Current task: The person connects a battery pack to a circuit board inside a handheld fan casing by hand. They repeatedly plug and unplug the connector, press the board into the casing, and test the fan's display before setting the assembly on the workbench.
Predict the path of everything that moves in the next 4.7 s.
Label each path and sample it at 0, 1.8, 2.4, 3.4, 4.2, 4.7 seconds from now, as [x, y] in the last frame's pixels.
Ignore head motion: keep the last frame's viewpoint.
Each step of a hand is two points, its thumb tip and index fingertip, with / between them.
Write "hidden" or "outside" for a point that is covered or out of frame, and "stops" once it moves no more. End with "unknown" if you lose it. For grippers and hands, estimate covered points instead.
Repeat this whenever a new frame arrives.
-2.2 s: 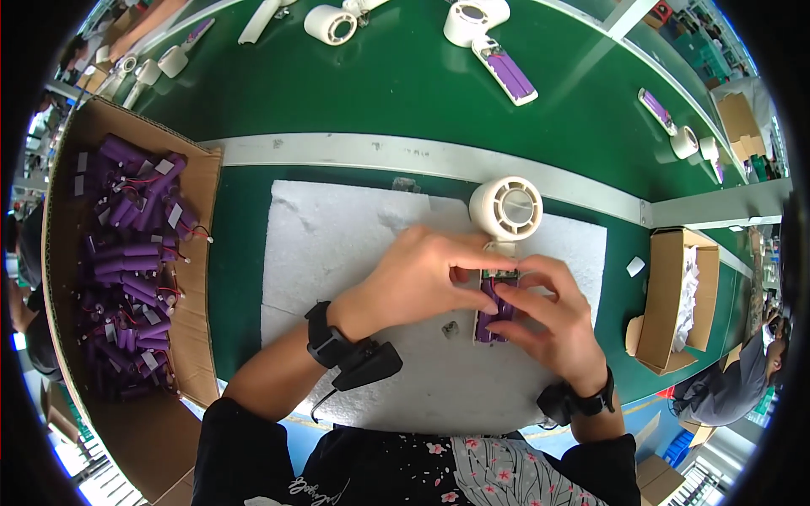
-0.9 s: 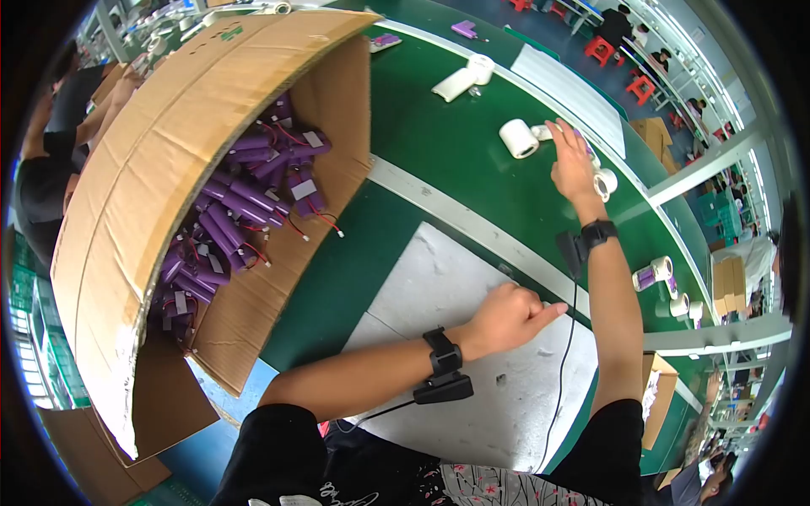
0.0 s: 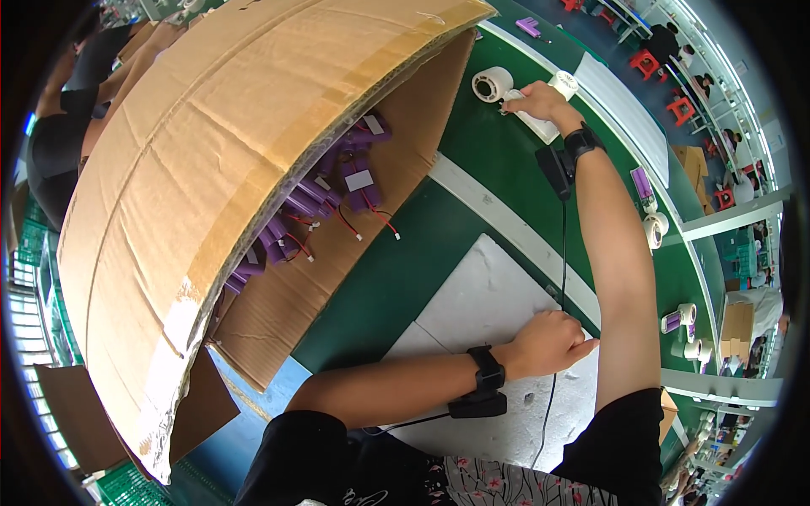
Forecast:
cream handheld fan casing: [509, 94] [619, 414] [573, 369] [559, 365] [570, 371] [567, 374]
cream handheld fan casing with rear grille: [552, 108] [634, 385] [623, 393] stops
purple battery pack with wires: hidden hidden [576, 349] [583, 391] [566, 403] [561, 412]
small green circuit board: hidden hidden [556, 357] [550, 353] [550, 377] [547, 380]
left hand: [584, 343]/[557, 349] [389, 211]/[377, 178] [567, 324]/[591, 320] [489, 484]/[532, 440] [544, 377]/[558, 378] [535, 382]/[555, 382]
right hand: [497, 107]/[512, 99] [611, 415]/[615, 412] [560, 371]/[563, 353] [563, 381]/[572, 382] [550, 387]/[568, 388] [544, 399]/[560, 392]

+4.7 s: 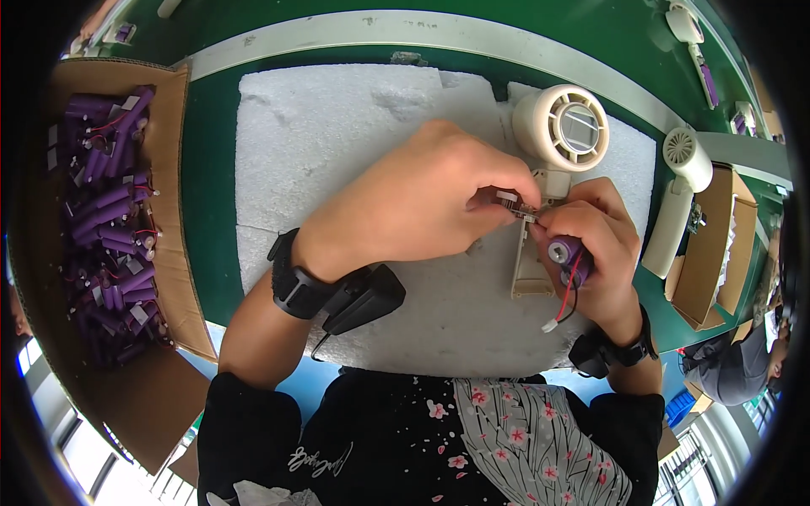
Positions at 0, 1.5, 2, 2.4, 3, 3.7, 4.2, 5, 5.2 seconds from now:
purple battery pack with wires: [571, 258] [586, 234] hidden hidden hidden hidden [579, 258] stops
small green circuit board: [516, 206] [503, 192] hidden hidden hidden [513, 186] [526, 186] [526, 192] [524, 194]
left hand: [495, 218]/[529, 206] [511, 222]/[510, 209] [534, 219]/[527, 205] [524, 217]/[523, 204] [522, 222]/[533, 208] [510, 221]/[540, 184] [508, 221]/[536, 176] [510, 224]/[535, 184] [510, 223]/[536, 188]
right hand: [536, 239]/[547, 222] [602, 214]/[588, 203] [554, 224]/[564, 209] [555, 218]/[564, 204] [550, 226]/[555, 204] [544, 229]/[547, 214] [545, 227]/[549, 217] stops

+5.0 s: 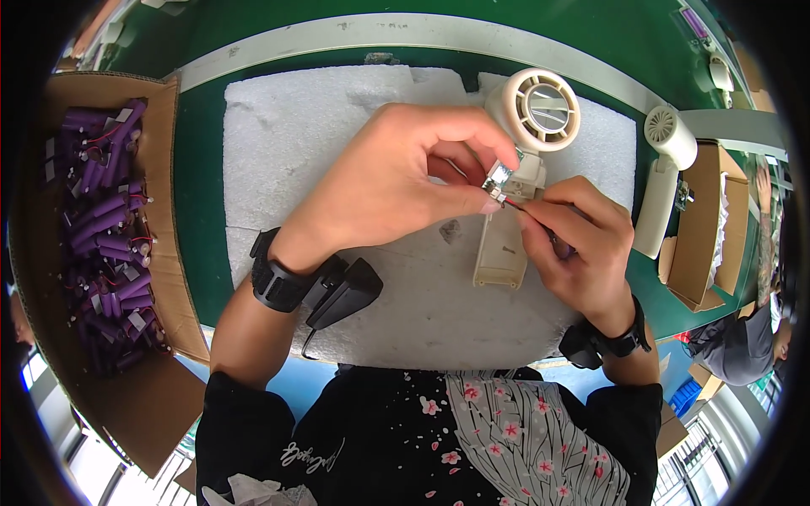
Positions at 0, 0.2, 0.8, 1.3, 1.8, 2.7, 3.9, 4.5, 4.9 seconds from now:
purple battery pack with wires: [561, 244] [561, 244] [573, 238] [573, 234] [576, 228] [558, 231] [539, 217] [577, 213] [584, 224]
small green circuit board: [499, 178] [498, 181] [519, 183] [531, 189] [536, 185] [530, 197] [512, 182] [525, 188] [520, 198]
left hand: [486, 210]/[507, 169] [486, 210]/[509, 173] [487, 194]/[544, 166] [495, 196]/[538, 167] [493, 198]/[529, 174] [503, 216]/[520, 188] [484, 197]/[507, 176] [505, 218]/[526, 171] [504, 217]/[529, 171]
right hand: [525, 217]/[529, 208] [525, 217]/[527, 207] [526, 217]/[533, 195] [527, 211]/[549, 174] [528, 206]/[552, 169] [523, 220]/[537, 178] [506, 204]/[522, 167] [535, 199]/[537, 167] [539, 210]/[538, 189]

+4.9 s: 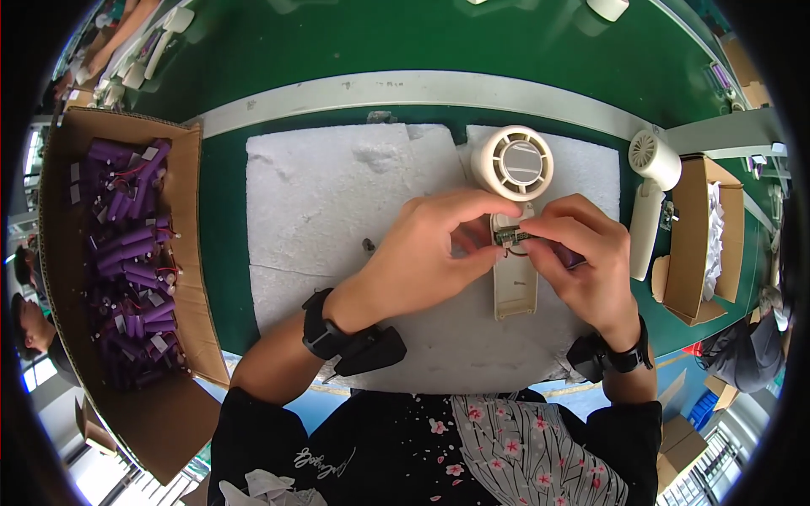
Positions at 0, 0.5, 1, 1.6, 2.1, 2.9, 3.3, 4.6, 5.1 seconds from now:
cream handheld fan casing: [514, 213] [514, 213] [512, 215] [508, 213] [489, 186] stops
purple battery pack with wires: [570, 254] [566, 258] [564, 253] [566, 257] [539, 238] [536, 236] [538, 239] [537, 239] [547, 233]
small green circuit board: [510, 235] [513, 232] [518, 229] [514, 232] [491, 201] stops
left hand: [496, 253]/[517, 210] [493, 239]/[521, 209] [484, 236]/[518, 211] [487, 241]/[534, 218] [471, 220]/[506, 193] [465, 220]/[501, 196] [465, 220]/[500, 195] [469, 219]/[503, 195] [475, 217]/[511, 192]
right hand: [529, 244]/[525, 226] [532, 241]/[530, 217] [528, 235]/[534, 216] [526, 265]/[545, 239] [557, 248]/[566, 228] [563, 255]/[562, 243] [567, 258]/[568, 244] [565, 255]/[568, 244] [752, 199]/[743, 187]

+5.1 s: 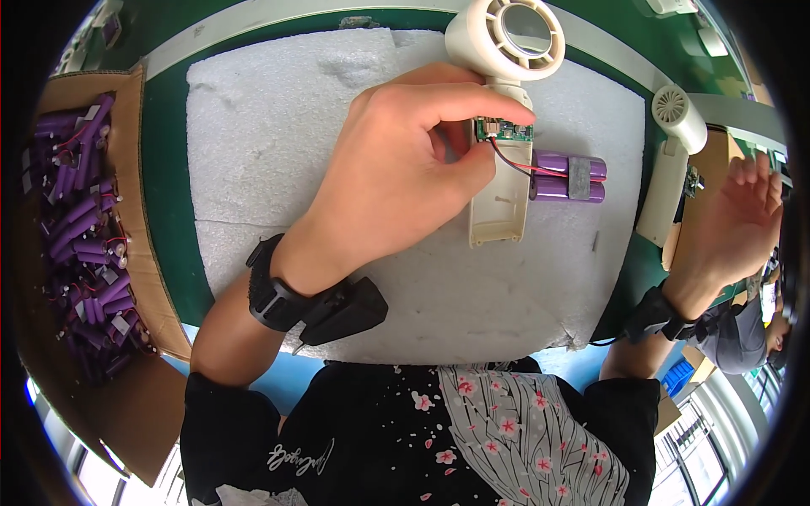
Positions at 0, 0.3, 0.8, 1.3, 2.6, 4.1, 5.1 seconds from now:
cream handheld fan casing: [504, 116] [498, 113] [499, 113] [499, 115] [509, 123] [537, 41] outside
purple battery pack with wires: [567, 177] [564, 177] [563, 215] [576, 242] [508, 207] [535, 97] outside
small green circuit board: [504, 129] [499, 127] [499, 128] [500, 132] [518, 145] hidden hidden
left hand: [474, 150]/[524, 121] [468, 148]/[517, 119] [467, 145]/[518, 114] [472, 151]/[517, 115] [482, 147]/[528, 118] [513, 139]/[524, 60] [450, 2]/outside
right hand: [773, 190]/[768, 175] [549, 200]/[552, 148] [562, 232]/[557, 183] [592, 324]/[540, 157] [514, 262]/[520, 188] [543, 150]/[561, 70] outside

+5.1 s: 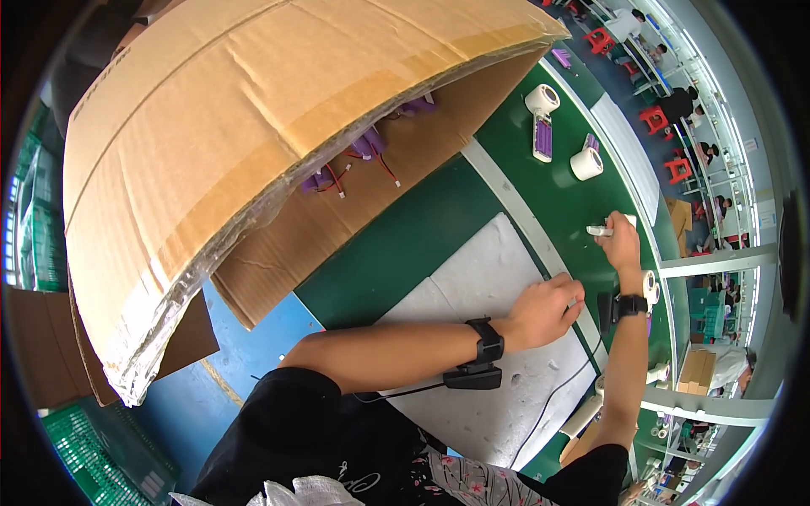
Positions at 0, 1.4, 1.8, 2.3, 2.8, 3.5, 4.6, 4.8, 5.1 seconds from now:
cream handheld fan casing: [614, 226] [562, 377] [562, 377] [562, 377] [571, 367] [566, 367] stops
purple battery pack with wires: hidden [562, 420] [561, 386] [547, 385] [543, 398] [540, 399] [541, 400] [555, 399] [544, 404]
small green circuit board: hidden hidden hidden [532, 356] [538, 366] [548, 360] [542, 371] stops
left hand: [576, 306]/[574, 301] [582, 400]/[590, 404] [538, 361]/[558, 339] [521, 375]/[540, 362] [526, 372]/[547, 366] [530, 361]/[544, 373] [532, 378]/[549, 371] stops
right hand: [601, 235]/[610, 223] [534, 393]/[564, 383] [545, 380]/[556, 377] [537, 375]/[553, 371] [531, 389]/[548, 378] [526, 388]/[543, 379] [524, 388]/[546, 376] [530, 387]/[552, 375] [525, 395]/[546, 382]

